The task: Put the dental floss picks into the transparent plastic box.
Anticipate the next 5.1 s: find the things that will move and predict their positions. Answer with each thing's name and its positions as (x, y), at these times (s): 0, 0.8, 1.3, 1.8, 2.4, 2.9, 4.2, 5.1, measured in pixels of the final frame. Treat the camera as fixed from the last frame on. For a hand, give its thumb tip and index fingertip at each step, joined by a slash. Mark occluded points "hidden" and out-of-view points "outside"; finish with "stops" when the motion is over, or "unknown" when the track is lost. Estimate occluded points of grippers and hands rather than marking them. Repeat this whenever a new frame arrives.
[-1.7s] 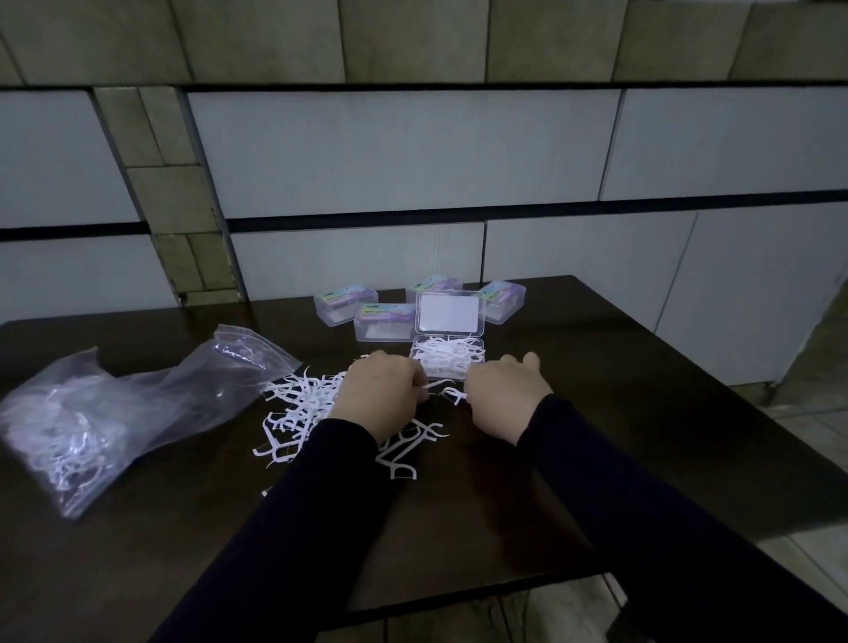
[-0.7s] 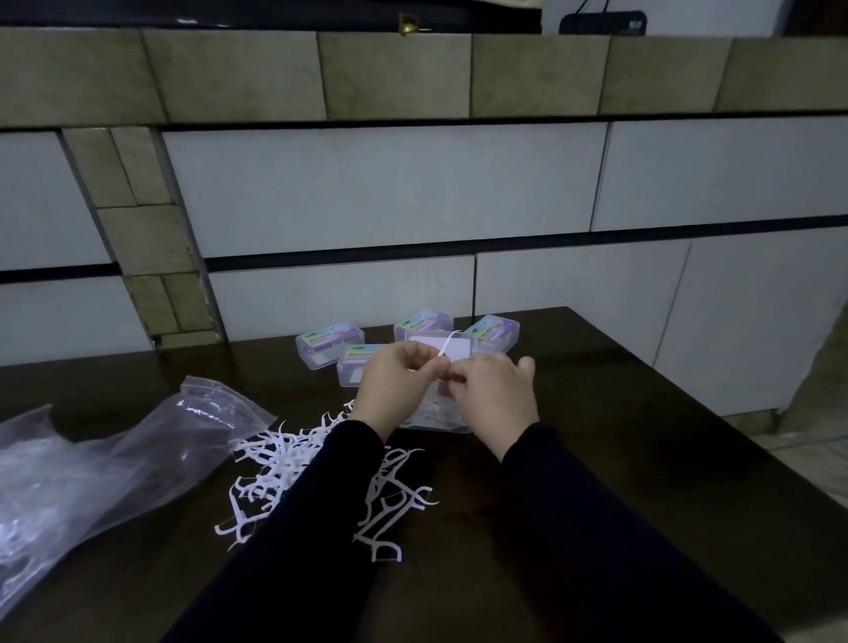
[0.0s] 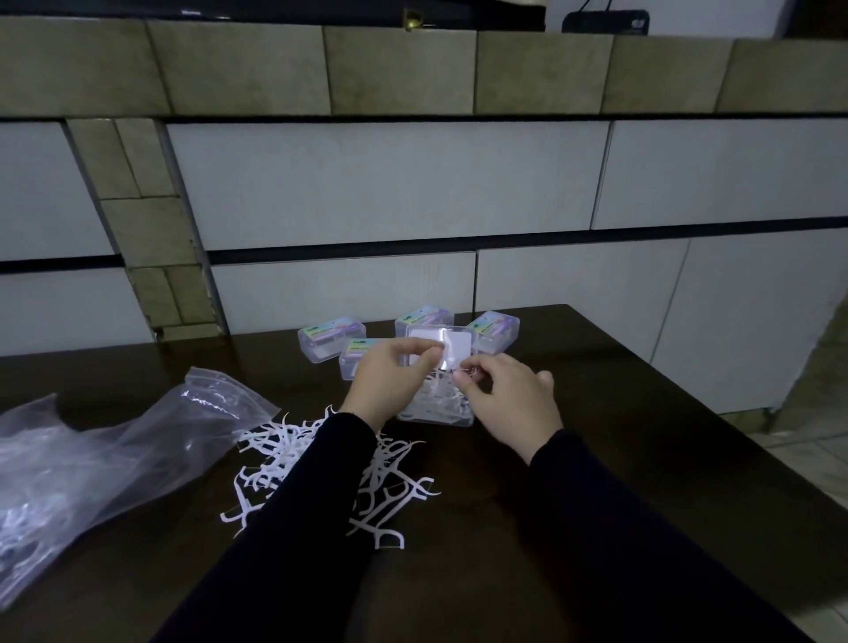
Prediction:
transparent plastic box with labeled lid: (437, 395) (436, 394) (437, 394) (437, 395) (439, 393) (437, 396) (456, 384) (439, 374)
left hand: (440, 348)/(445, 345) (405, 371)/(416, 347) (412, 368)/(412, 352) (401, 375)/(408, 373) (424, 354)/(410, 314) (439, 410)/(440, 382) (447, 393)/(456, 369) (427, 378)/(438, 353)
right hand: (455, 366)/(462, 357) (447, 380)/(456, 359) (461, 370)/(461, 351) (470, 375)/(465, 361) (448, 407)/(477, 352) (450, 407)/(474, 387) (471, 399)/(485, 374) (444, 383)/(447, 357)

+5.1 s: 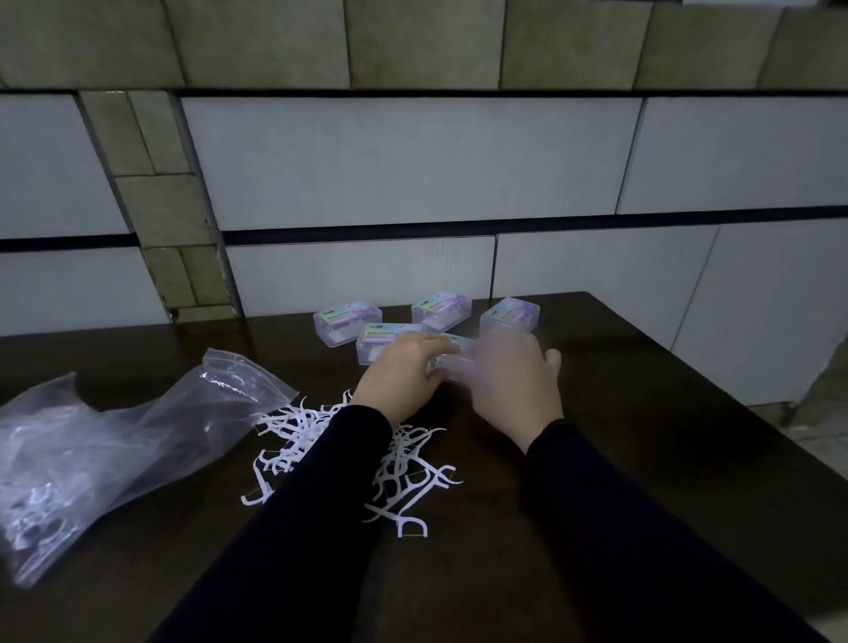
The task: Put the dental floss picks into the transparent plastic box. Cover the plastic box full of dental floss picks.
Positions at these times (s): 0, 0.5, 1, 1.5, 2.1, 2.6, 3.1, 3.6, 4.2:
transparent plastic box with labeled lid: (460, 361) (468, 362) (466, 364) (451, 363) (505, 354) stops
transparent plastic box with labeled lid: (384, 341) (384, 341) (384, 341) (401, 344) (410, 354) (426, 376) (445, 385) (444, 391) (435, 381)
left hand: (448, 364)/(458, 339) (451, 362)/(463, 351) (456, 369)/(466, 353) (390, 332)/(402, 317) (412, 363)/(407, 353) (448, 394)/(440, 348) (460, 395)/(447, 362) (462, 362)/(442, 370) (412, 337)/(395, 304)
right hand: (464, 369)/(467, 343) (469, 372)/(476, 339) (479, 374)/(481, 338) (442, 362)/(435, 333) (415, 370)/(428, 318) (432, 398)/(445, 343) (451, 411)/(446, 375) (450, 410)/(447, 375) (444, 406)/(464, 353)

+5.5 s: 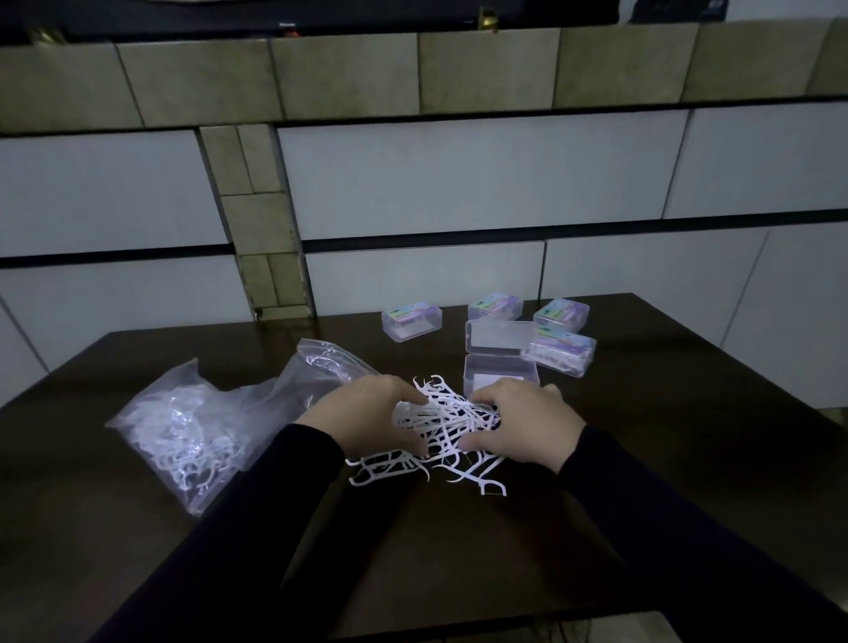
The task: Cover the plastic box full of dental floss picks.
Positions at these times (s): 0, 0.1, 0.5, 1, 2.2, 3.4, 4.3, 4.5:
small bunch of white floss picks: hidden hidden hidden hidden hidden (416, 400) (424, 356) (436, 344)
pile of white floss picks: (437, 427) (440, 428) (417, 426) (395, 428) (421, 425) (444, 434) (464, 434) (464, 434)
left hand: (428, 443)/(430, 392) (427, 434)/(431, 393) (386, 396)/(394, 374) (367, 396)/(379, 391) (400, 426)/(401, 359) (408, 404)/(414, 389) (415, 372)/(415, 360) (424, 359)/(423, 349)
right hand: (452, 435)/(465, 388) (460, 427)/(462, 386) (439, 418)/(452, 379) (402, 415)/(408, 388) (433, 428)/(436, 380) (472, 393)/(472, 383) (513, 352)/(504, 345) (516, 345)/(508, 336)

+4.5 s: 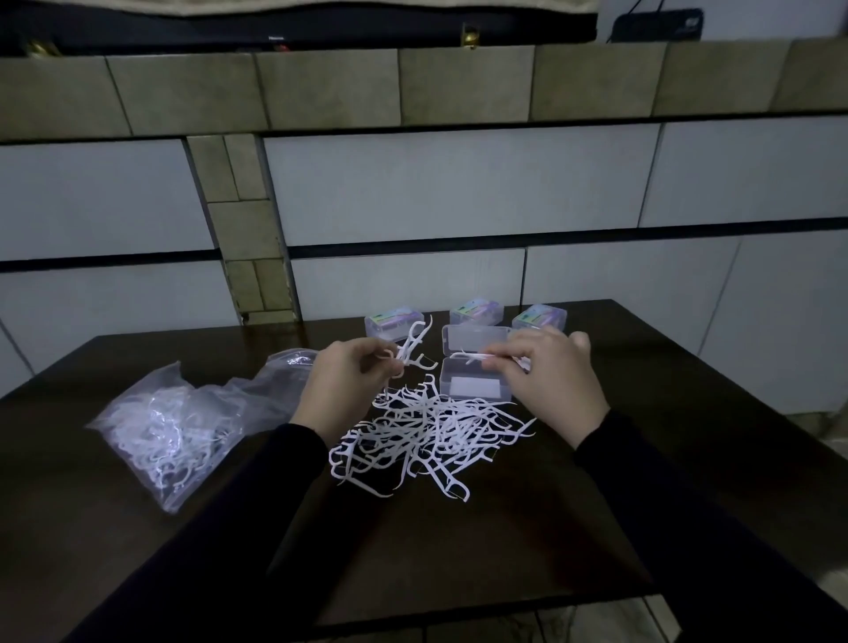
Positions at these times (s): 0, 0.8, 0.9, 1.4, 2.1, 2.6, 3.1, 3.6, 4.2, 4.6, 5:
small bunch of white floss picks: (411, 346) (468, 339) (468, 339) (476, 359) (476, 377) (478, 377) (482, 382) (472, 383) stops
pile of white floss picks: (427, 435) (427, 435) (427, 435) (427, 435) (427, 435) (427, 435) (427, 435) (427, 435) (445, 432) (448, 429) (449, 423)
left hand: (398, 360)/(398, 351) (459, 349)/(462, 347) (459, 352)/(462, 348) (458, 360)/(461, 353) (461, 353)/(466, 342) (469, 363)/(468, 346) (470, 363)/(475, 364) (456, 362)/(461, 379) (464, 426)/(455, 389) (453, 433)/(464, 402) (450, 427)/(442, 388)
right hand: (485, 347)/(479, 338) (496, 336)/(494, 325) (491, 340)/(489, 332) (480, 355)/(484, 353) (483, 388)/(499, 346) (485, 385)/(502, 343) (485, 386)/(501, 343) (486, 387)/(502, 345) (470, 424)/(470, 394) (476, 435)/(460, 393) (471, 428)/(459, 389)

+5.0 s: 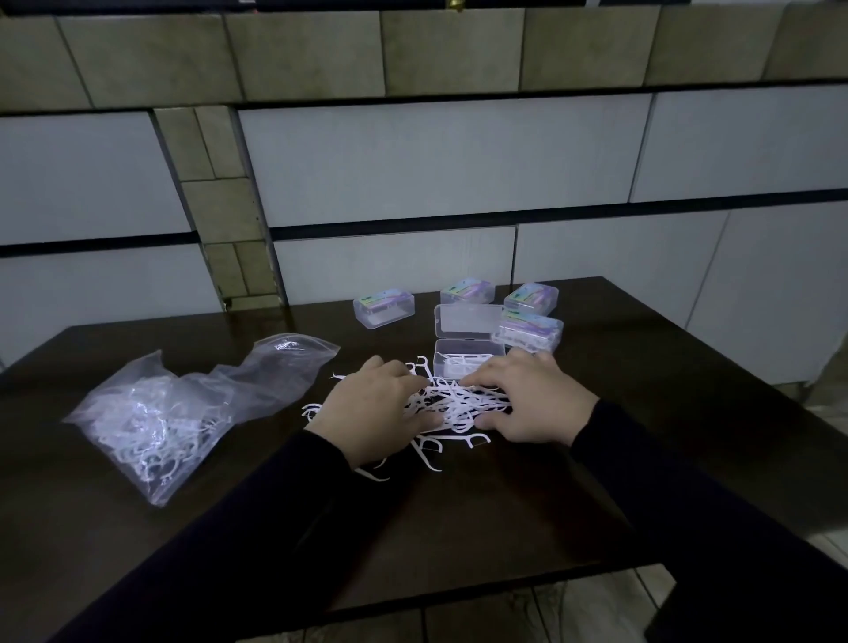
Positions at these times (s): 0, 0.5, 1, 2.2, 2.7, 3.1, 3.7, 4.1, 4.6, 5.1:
a few white floss picks: hidden (444, 403) (455, 377) (469, 329) (475, 344) (483, 352) (483, 361) (481, 361) (468, 361) (468, 361)
left hand: (446, 409)/(436, 370) (420, 398)/(422, 386) (409, 381)/(416, 370) (467, 317)/(471, 309) (474, 340)/(475, 334) (472, 339)/(482, 334) (485, 354)/(481, 360) (471, 357)/(474, 353) (467, 383)/(457, 380) (445, 406)/(443, 384)
right hand: (467, 409)/(453, 370) (462, 397)/(451, 375) (472, 368)/(468, 356) (484, 327)/(468, 329) (476, 342)/(478, 325) (483, 352)/(499, 325) (478, 365)/(496, 314) (481, 369)/(496, 316) (467, 399)/(471, 373) (471, 401)/(465, 385)

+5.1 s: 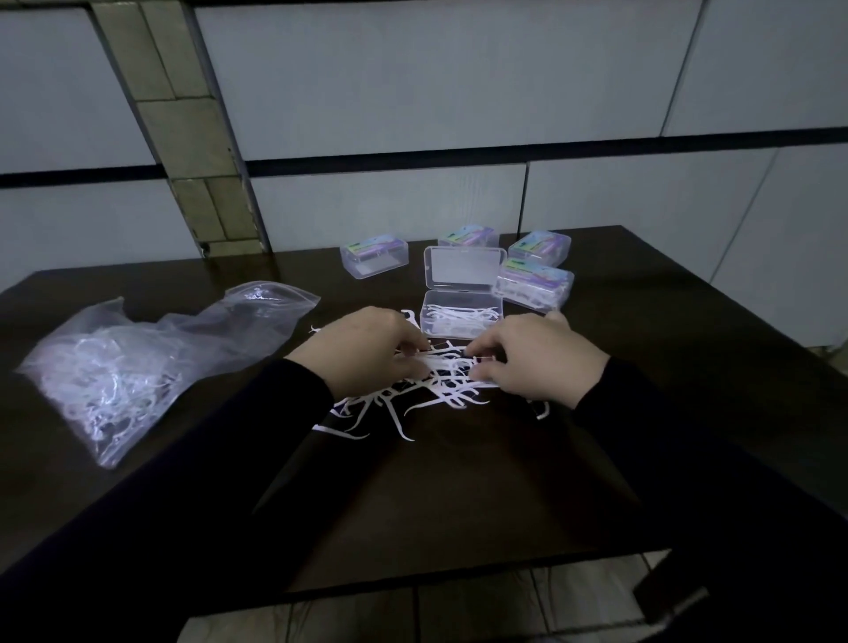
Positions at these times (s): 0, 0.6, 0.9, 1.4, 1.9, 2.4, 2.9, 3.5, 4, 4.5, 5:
small bunch of white floss picks: (448, 359) (448, 360) (445, 358) (446, 339) (459, 280) (470, 274) (472, 297) (460, 312) (474, 310) (479, 313) (464, 313)
pile of white floss picks: (424, 375) (418, 375) (401, 379) (409, 363) stops
left hand: (433, 366)/(433, 342) (427, 360)/(433, 344) (420, 353)/(423, 347) (420, 328)/(423, 324) (439, 275)/(439, 275) (455, 281)/(457, 280) (460, 289)/(461, 289) (427, 292)/(429, 284) (473, 299)/(474, 294) (487, 310)/(493, 303) (470, 311)/(478, 300)
right hand: (463, 362)/(458, 343) (461, 371)/(459, 342) (467, 353)/(465, 345) (469, 348)/(472, 339) (473, 286)/(477, 288) (454, 294)/(457, 295) (472, 295)/(497, 297) (460, 321)/(498, 292) (469, 320)/(496, 280) stops

